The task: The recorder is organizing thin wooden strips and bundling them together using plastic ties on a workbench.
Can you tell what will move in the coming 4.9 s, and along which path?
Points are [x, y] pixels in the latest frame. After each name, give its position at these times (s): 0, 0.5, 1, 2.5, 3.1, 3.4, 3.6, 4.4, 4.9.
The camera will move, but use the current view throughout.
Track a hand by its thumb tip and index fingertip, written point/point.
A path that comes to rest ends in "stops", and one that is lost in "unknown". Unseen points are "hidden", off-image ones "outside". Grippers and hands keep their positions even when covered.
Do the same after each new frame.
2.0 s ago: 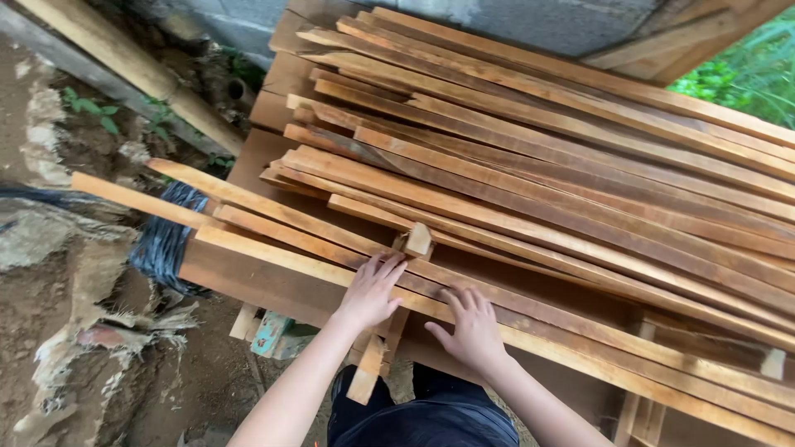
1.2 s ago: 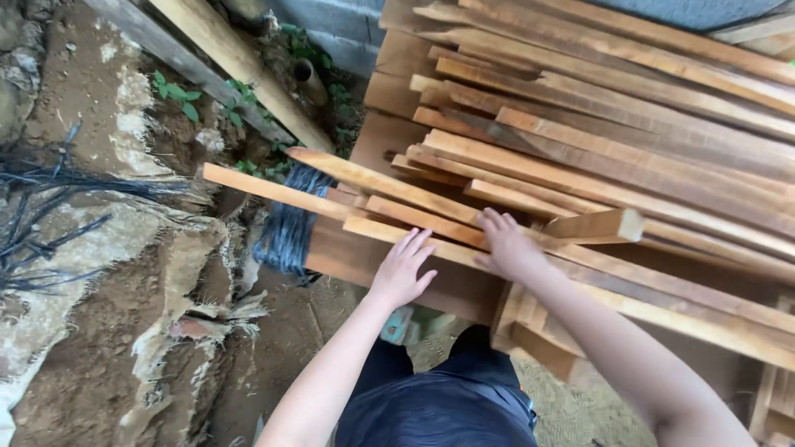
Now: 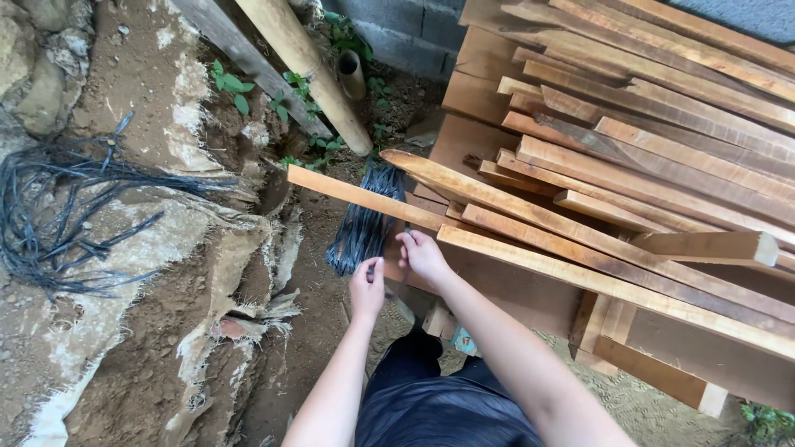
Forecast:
black plastic tie: [405, 236] [513, 207] [570, 302] [576, 328] [571, 220] [586, 234] [572, 231] [569, 244] [563, 250]
left hand: [382, 263]/[382, 263] [435, 275]/[434, 275] [483, 272]/[502, 268] [521, 289]/[509, 285] [572, 304]/[573, 300] [590, 278]/[588, 275] [593, 275]/[591, 273] [595, 250]/[587, 247] [575, 256]/[557, 256]
right hand: [404, 234]/[396, 240] [567, 224]/[541, 214] [556, 225]/[543, 228] [615, 297]/[601, 290] [581, 236]/[572, 228] [596, 226]/[585, 227] [587, 236]/[578, 238] [581, 264]/[583, 266] [573, 246]/[566, 251]

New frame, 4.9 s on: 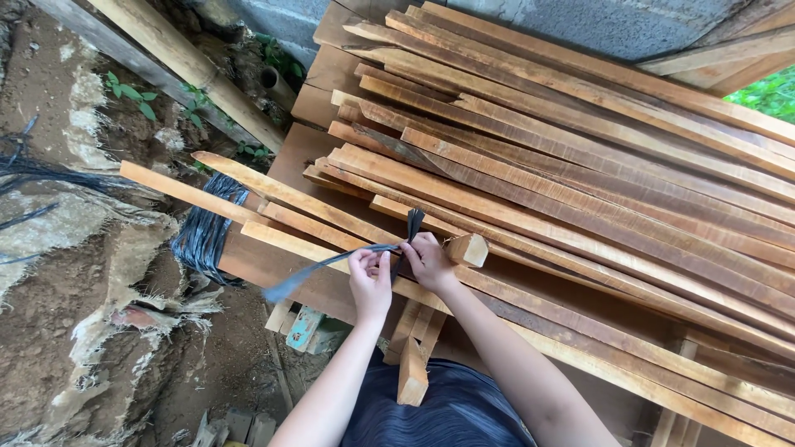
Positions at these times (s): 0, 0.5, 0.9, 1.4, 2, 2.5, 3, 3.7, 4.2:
black plastic tie: [388, 248] [395, 242] [393, 253] [392, 254] [391, 255] [400, 239] stops
left hand: [387, 253]/[372, 253] [398, 240]/[401, 248] [406, 258]/[403, 253] [408, 259]/[407, 257] [403, 260]/[404, 257] [408, 237]/[413, 240] [402, 228]/[412, 238] [408, 246]/[405, 265] [406, 236]/[407, 253]
right hand: [406, 246]/[403, 252] [412, 241]/[406, 249] [402, 246]/[407, 240] [410, 257]/[401, 253] [406, 262]/[404, 257] [419, 237]/[410, 237] [428, 221]/[418, 234] [416, 222]/[416, 237] [409, 235]/[412, 251]

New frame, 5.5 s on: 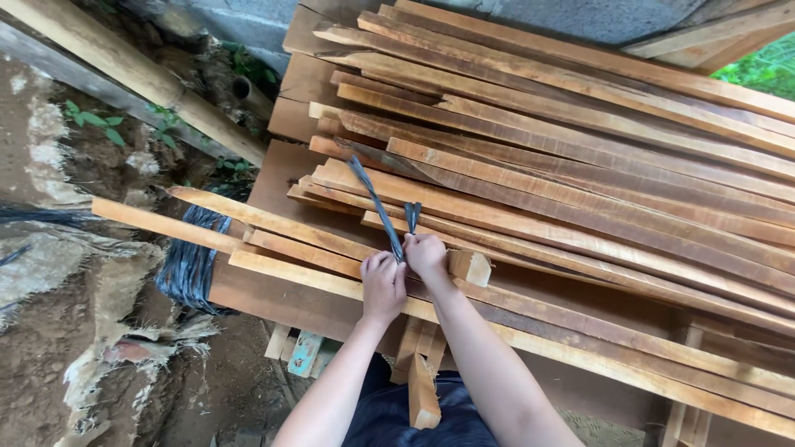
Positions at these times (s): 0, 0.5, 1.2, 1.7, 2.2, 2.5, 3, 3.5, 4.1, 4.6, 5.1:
black plastic tie: [399, 252] [403, 256] [397, 258] [398, 252] [395, 267] [396, 271] [397, 250] [399, 247] [398, 255] [404, 250] [410, 257]
left hand: [406, 263]/[405, 270] [410, 263]/[404, 278] [404, 263]/[407, 276] [401, 237]/[401, 243] [383, 255]/[395, 274] [404, 283]/[388, 260] [404, 255]/[403, 268] [421, 275]/[412, 287] [401, 257]/[407, 265] [409, 231]/[404, 237] [398, 266]/[398, 264]
right hand: [407, 237]/[407, 249] [406, 238]/[409, 254] [405, 234]/[403, 248] [404, 243]/[403, 259] [411, 249]/[403, 235] [406, 254]/[409, 256] [407, 239]/[402, 252] [404, 245]/[408, 253] [406, 232]/[402, 242] [408, 252]/[403, 261] [412, 242]/[409, 252]

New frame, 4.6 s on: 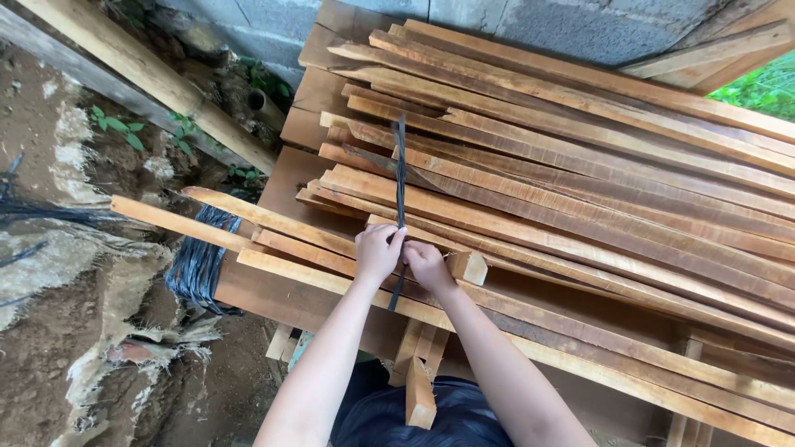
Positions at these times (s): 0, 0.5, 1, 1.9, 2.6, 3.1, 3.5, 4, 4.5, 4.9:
black plastic tie: [401, 248] [411, 256] [410, 253] [408, 259] [409, 257] [412, 268] [413, 271] [412, 262] stops
left hand: [407, 229]/[402, 235] [394, 263]/[395, 262] [400, 254]/[400, 252] [401, 253]/[399, 252] [394, 250]/[392, 249] [391, 244]/[386, 242] [390, 230]/[359, 216] [401, 232]/[398, 242] [405, 234]/[403, 245] [403, 226]/[400, 235]
right hand: [405, 251]/[400, 259] [409, 240]/[406, 251] [409, 258]/[407, 249] [412, 267]/[404, 265] [411, 260]/[400, 249] [420, 282]/[416, 277] [413, 286]/[415, 279] [409, 276]/[411, 275] [412, 272]/[415, 281] [406, 275]/[414, 282]

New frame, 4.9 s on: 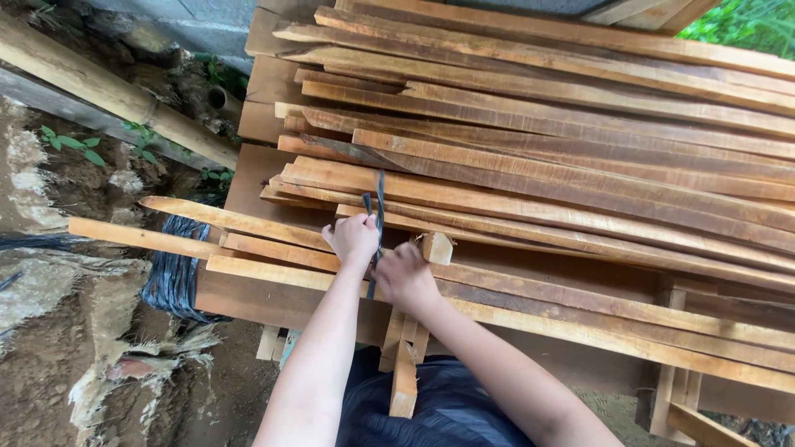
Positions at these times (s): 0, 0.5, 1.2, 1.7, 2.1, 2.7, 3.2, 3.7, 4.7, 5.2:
black plastic tie: [376, 251] [378, 237] [376, 219] [372, 223] [371, 241] [360, 251] stops
black plastic tie: hidden hidden hidden hidden hidden hidden hidden hidden [194, 275] [219, 286]
left hand: [371, 218]/[371, 226] [379, 215]/[376, 219] [383, 234]/[378, 233] [383, 237]/[378, 239] [348, 269]/[302, 272] [318, 262]/[350, 261] [330, 253]/[352, 274] [291, 274]/[287, 274] [185, 274]/[182, 271] [202, 274]/[192, 269]
right hand: [376, 269]/[385, 274] [376, 245]/[380, 224] [384, 206]/[377, 220] [386, 203]/[380, 220] [362, 254]/[379, 243] [336, 257]/[372, 257] [343, 251]/[363, 222] [289, 268]/[279, 253] [187, 266]/[206, 267] [223, 272]/[222, 268]

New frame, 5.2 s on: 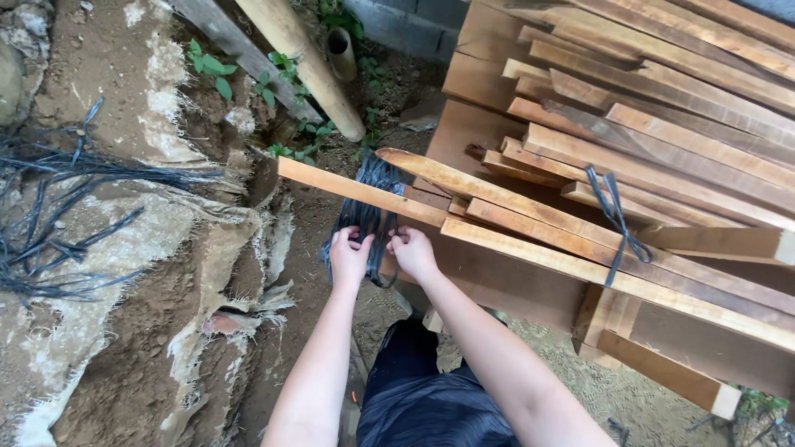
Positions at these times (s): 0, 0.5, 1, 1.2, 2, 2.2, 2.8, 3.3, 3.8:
black plastic tie: [385, 255] [424, 274] [498, 297] [575, 308] [772, 375] [793, 375] [793, 370] outside outside
left hand: [372, 239]/[358, 231] [407, 254]/[407, 256] [500, 290]/[505, 282] [582, 327]/[587, 324] [750, 376]/[737, 352] [755, 375]/[743, 334] [739, 377]/[778, 325] [732, 379]/[772, 327] [741, 375]/[776, 326]
right hand: [394, 240]/[389, 236] [428, 290]/[420, 288] [502, 315]/[496, 292] [572, 325]/[563, 305] [748, 373]/[736, 366] [774, 373]/[766, 366] outside/[763, 386] outside/[774, 369] outside/[764, 364]

